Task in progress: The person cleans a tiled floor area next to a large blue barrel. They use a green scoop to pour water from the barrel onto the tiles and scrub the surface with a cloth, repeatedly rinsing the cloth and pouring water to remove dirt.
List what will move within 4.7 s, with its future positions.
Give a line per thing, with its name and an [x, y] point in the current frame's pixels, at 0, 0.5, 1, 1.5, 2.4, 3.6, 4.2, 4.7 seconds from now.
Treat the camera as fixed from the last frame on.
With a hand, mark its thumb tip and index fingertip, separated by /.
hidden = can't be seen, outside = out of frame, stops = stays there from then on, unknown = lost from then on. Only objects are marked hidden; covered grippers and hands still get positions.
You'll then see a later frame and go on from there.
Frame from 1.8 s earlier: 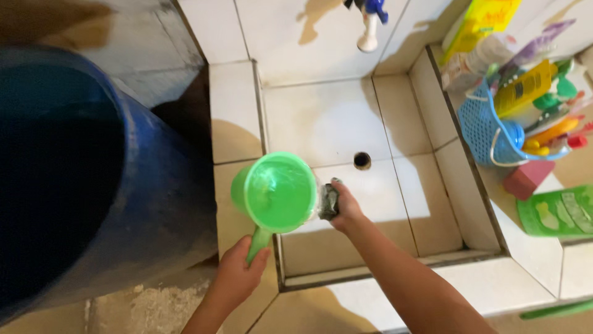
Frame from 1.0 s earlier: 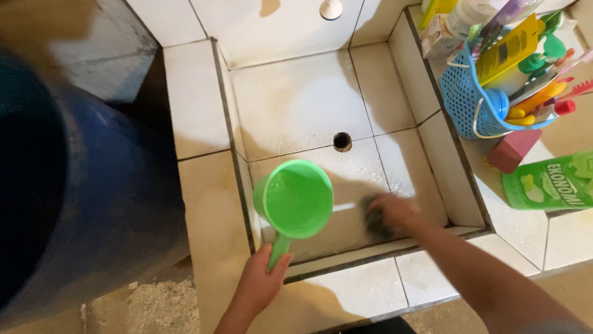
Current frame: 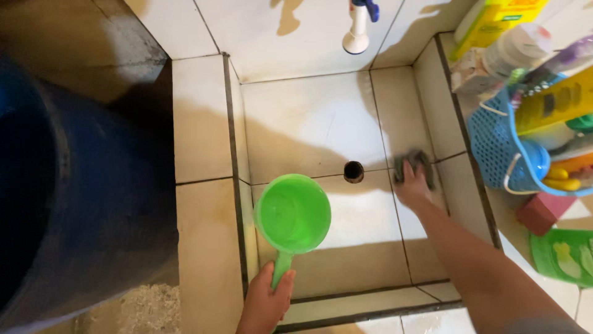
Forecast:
green plastic water scoop: [293, 216] [280, 205] [269, 188] [273, 192] [302, 209] [180, 213] [133, 213] [120, 162]
dark grey-green cloth: [413, 169] [384, 149] [360, 163] [335, 177] [369, 214] [256, 228] [194, 156] [184, 106]
left hand: [293, 273]/[286, 282] [285, 259]/[282, 265] [277, 247]/[278, 254] [280, 249]/[281, 255] [300, 267]/[295, 273] [205, 282]/[210, 290] [148, 277]/[154, 286] [137, 225]/[145, 230]
right hand: [399, 181]/[403, 160] [383, 168]/[378, 150] [295, 194]/[295, 184] [341, 201]/[334, 178] [361, 203]/[365, 201] [253, 236]/[251, 227] [192, 180]/[189, 161] [181, 132]/[178, 108]

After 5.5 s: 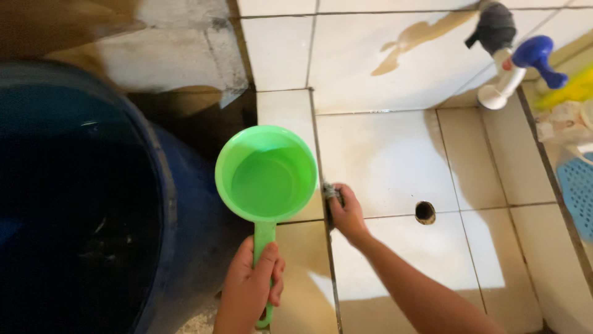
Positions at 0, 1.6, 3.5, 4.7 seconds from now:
green plastic water scoop: [266, 176] [283, 176] [281, 164] [280, 158]
dark grey-green cloth: [331, 200] [326, 121] [371, 117] [426, 48]
left hand: [274, 244]/[278, 249] [283, 243]/[278, 231] [284, 233]/[282, 222] [290, 219]/[293, 217]
right hand: [332, 190]/[331, 184] [321, 108]/[321, 107] [382, 100]/[380, 100] [428, 47]/[447, 49]

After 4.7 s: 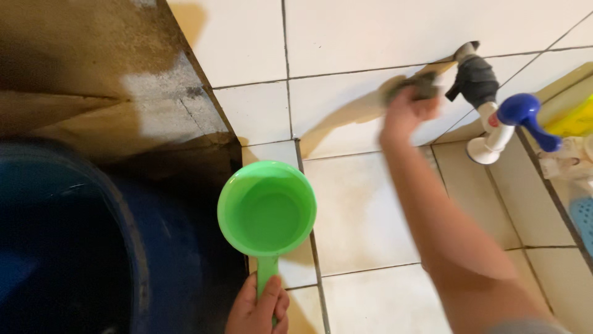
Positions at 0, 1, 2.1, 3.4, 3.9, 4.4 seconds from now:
green plastic water scoop: [267, 211] [310, 247] [416, 191] outside [124, 307] [38, 278]
dark grey-green cloth: [412, 88] [364, 238] hidden [390, 289] [399, 285] [418, 277]
left hand: [277, 278]/[282, 273] [324, 330]/[309, 328] [388, 304]/[384, 292] [86, 333]/outside [116, 316]/[117, 325] outside
right hand: [414, 88]/[433, 88] [378, 216]/[367, 222] [397, 175]/[382, 175] [392, 268]/[390, 278] [401, 263]/[398, 271] [439, 263]/[421, 261]

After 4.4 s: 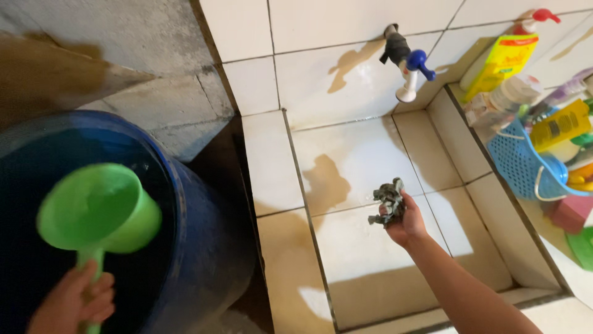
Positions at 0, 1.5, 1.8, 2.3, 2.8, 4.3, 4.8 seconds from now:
green plastic water scoop: [98, 212] [449, 257] [461, 252] [430, 241] [375, 245] [378, 241] [407, 207]
dark grey-green cloth: [389, 202] [490, 260] [489, 268] [476, 252] [492, 254] [533, 288] [533, 288]
left hand: [91, 263]/[100, 265] [446, 312]/[428, 312] [461, 308]/[440, 309] [440, 298]/[425, 296] [392, 294]/[384, 300] [388, 283]/[384, 293] [417, 256]/[412, 267]
right hand: [403, 189]/[390, 190] [479, 240]/[464, 241] [473, 241]/[459, 240] [458, 234]/[449, 232] [469, 220]/[464, 233] [454, 232]/[451, 236] [426, 205]/[413, 209]

